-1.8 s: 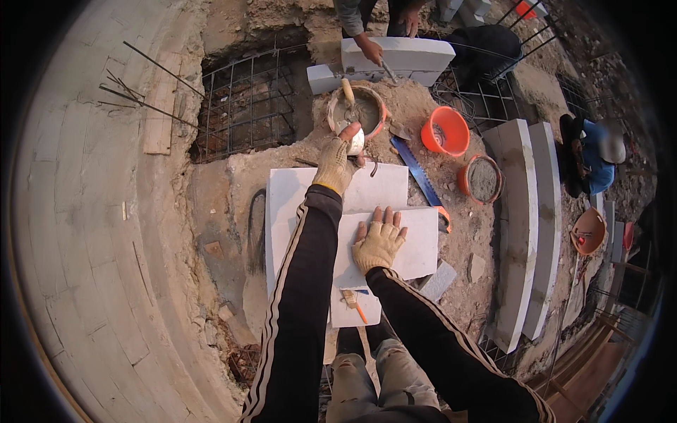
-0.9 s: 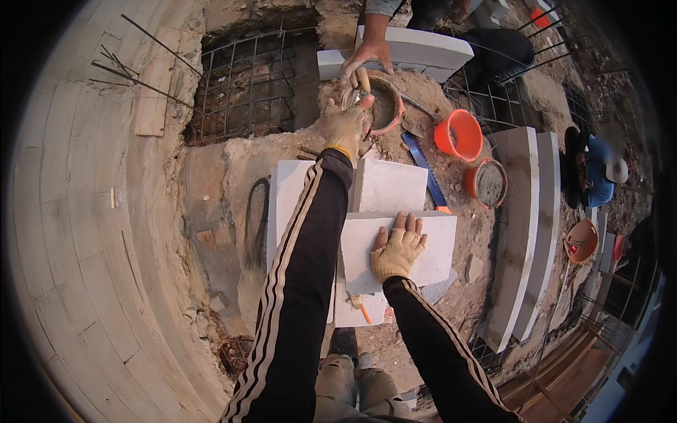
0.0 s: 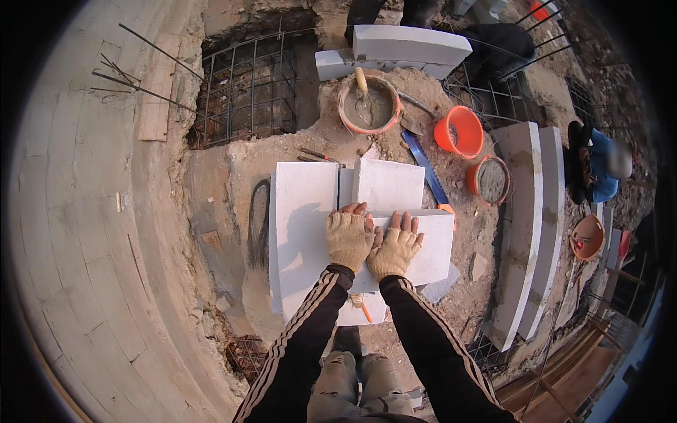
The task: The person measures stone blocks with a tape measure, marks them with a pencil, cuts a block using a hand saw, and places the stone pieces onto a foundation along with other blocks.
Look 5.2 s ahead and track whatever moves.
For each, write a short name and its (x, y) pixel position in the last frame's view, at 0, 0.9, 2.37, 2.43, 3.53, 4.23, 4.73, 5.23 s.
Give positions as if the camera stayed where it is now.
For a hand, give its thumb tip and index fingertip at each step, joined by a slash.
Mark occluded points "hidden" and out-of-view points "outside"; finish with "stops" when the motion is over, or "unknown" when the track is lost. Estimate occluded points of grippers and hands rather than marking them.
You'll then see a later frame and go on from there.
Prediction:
white tape measure: hidden hidden hidden hidden (330, 54) (401, 347) (410, 283) (350, 239)
left hand: (370, 221)/(366, 207) (374, 223)/(368, 216) (374, 220)/(368, 217) (373, 219)/(367, 213) (339, 52)/(328, 49) (397, 357)/(412, 337) (406, 290)/(416, 273) (354, 248)/(357, 231)
right hand: (379, 232)/(398, 217) (381, 232)/(401, 215) (381, 233)/(401, 215) (380, 232)/(400, 215) (430, 302)/(436, 291) (399, 355)/(395, 329) (440, 278)/(442, 267) (446, 219)/(447, 215)

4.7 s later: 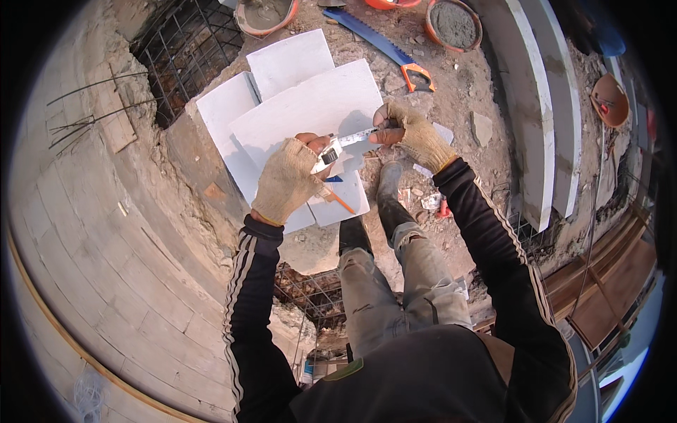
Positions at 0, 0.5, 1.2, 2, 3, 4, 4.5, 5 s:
white tape measure: (327, 157) (253, 135) (237, 135) hidden hidden (246, 132) stops
orange carpenter pencil: (343, 203) (343, 203) (343, 203) (343, 203) (343, 203) (282, 86) (276, 95) (281, 92)
left hand: (325, 166)/(325, 142) (258, 142)/(253, 124) (239, 143)/(244, 122) (232, 143)/(250, 128) (236, 143)/(250, 130) (238, 138)/(260, 120) (236, 139)/(260, 122) (238, 144)/(259, 127)
right hand: (370, 139)/(374, 125) (372, 70)/(377, 66) (377, 68)/(382, 61) (356, 203)/(355, 196) (350, 191)/(356, 181) (292, 95)/(297, 87) (287, 98)/(284, 91) (290, 94)/(286, 88)

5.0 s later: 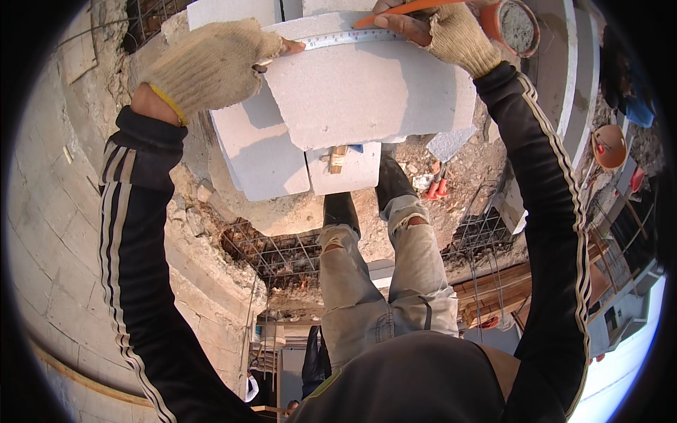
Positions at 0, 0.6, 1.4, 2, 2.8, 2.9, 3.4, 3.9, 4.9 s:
white tape measure: (271, 54) (270, 53) (309, 134) (259, 106) (230, 91) stops
orange carpenter pencil: (400, 10) outside (619, 113) (269, 188) (249, 56) (233, 56) stops
large white stone block: (370, 82) (370, 82) (370, 82) (370, 82) (370, 82) (370, 82) (370, 75) (365, 89) (401, 92)
left hand: (250, 68)/(300, 49) (251, 68)/(299, 44) (294, 162)/(333, 104) (282, 203)/(244, 151) (231, 131)/(207, 108) (228, 142)/(202, 125) (274, 76)/(281, 73) (267, 105)/(274, 94) (367, 66)/(344, 19)
right hand: (386, 18)/(375, 7) outside (596, 93)/(583, 74) (281, 191)/(284, 164) (255, 98)/(265, 81) (261, 139)/(264, 119) (481, 45)/(466, 40) (467, 48)/(444, 50) (405, 175)/(402, 171)

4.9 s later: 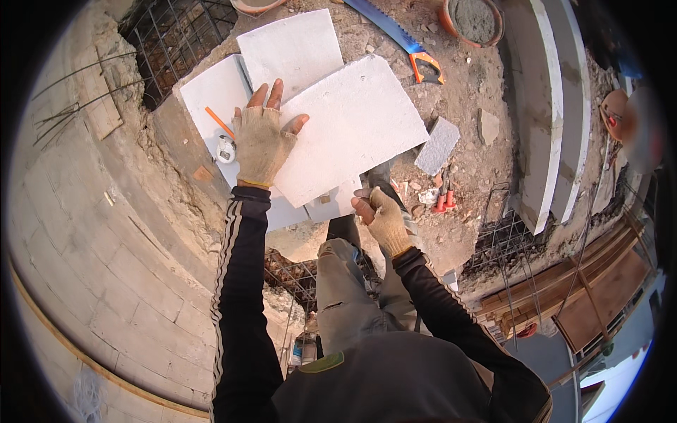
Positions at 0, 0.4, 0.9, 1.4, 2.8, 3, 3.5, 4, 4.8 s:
large white stone block: (341, 129) (331, 131) (324, 104) (336, 108) (328, 105) stops
hand saw with orange handle: (397, 34) (397, 34) (397, 34) (420, 52) (368, 167) (367, 167) (362, 156) stops
left hand: (304, 118)/(277, 86) (267, 148)/(257, 138) (275, 102)/(244, 83) (276, 101)/(237, 73) (322, 80)/(321, 51) (322, 81)/(326, 52) (315, 100)/(319, 76) stops
right hand: (362, 198)/(366, 194) (408, 112)/(412, 104) (425, 98)/(412, 101) (421, 78)/(427, 71) (370, 230)/(379, 230) (366, 228)/(376, 232) (362, 227)/(369, 229) stops

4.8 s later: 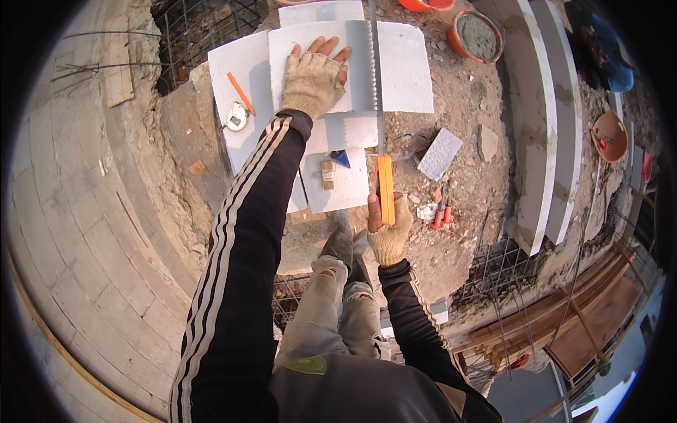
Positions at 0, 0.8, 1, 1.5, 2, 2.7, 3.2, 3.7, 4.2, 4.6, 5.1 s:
large white stone block: (352, 67) (352, 67) (352, 67) (352, 67) (356, 72) (364, 79) (369, 76) stops
hand saw with orange handle: (380, 118) (380, 119) (381, 124) (397, 232) (489, 92) (480, 59) (472, 91) (421, 88) (417, 67) (420, 40) (403, 29)
left hand: (340, 69)/(347, 51) (341, 69)/(347, 50) (340, 69)/(347, 50) (332, 64)/(339, 44) (289, 33)/(274, 23) (295, 51)/(291, 49) (351, 53)/(341, 29) (355, 57)/(345, 37) (358, 58)/(347, 37) stops
right hand: (373, 195)/(381, 201) (374, 194)/(383, 201) (374, 194)/(383, 201) (382, 327)/(389, 328) (444, 127)/(451, 132) (450, 100)/(455, 110) (463, 169)/(465, 172) (438, 203)/(445, 210) (441, 198)/(451, 211) (449, 174)/(467, 188) (444, 118)/(456, 131)

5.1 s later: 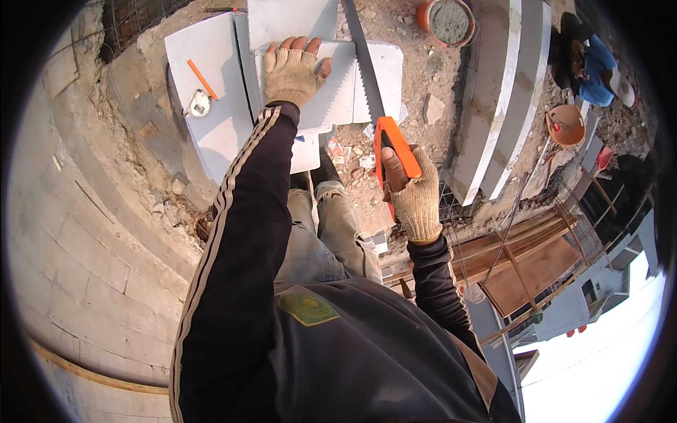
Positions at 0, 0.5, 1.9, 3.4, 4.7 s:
hand saw with orange handle: (374, 100) (366, 76) (374, 118) (364, 106) (368, 126)
right hand: (388, 165)/(396, 164) (390, 140)/(400, 128) (400, 190)/(409, 167) (385, 165)/(397, 147) (380, 193)/(393, 169)

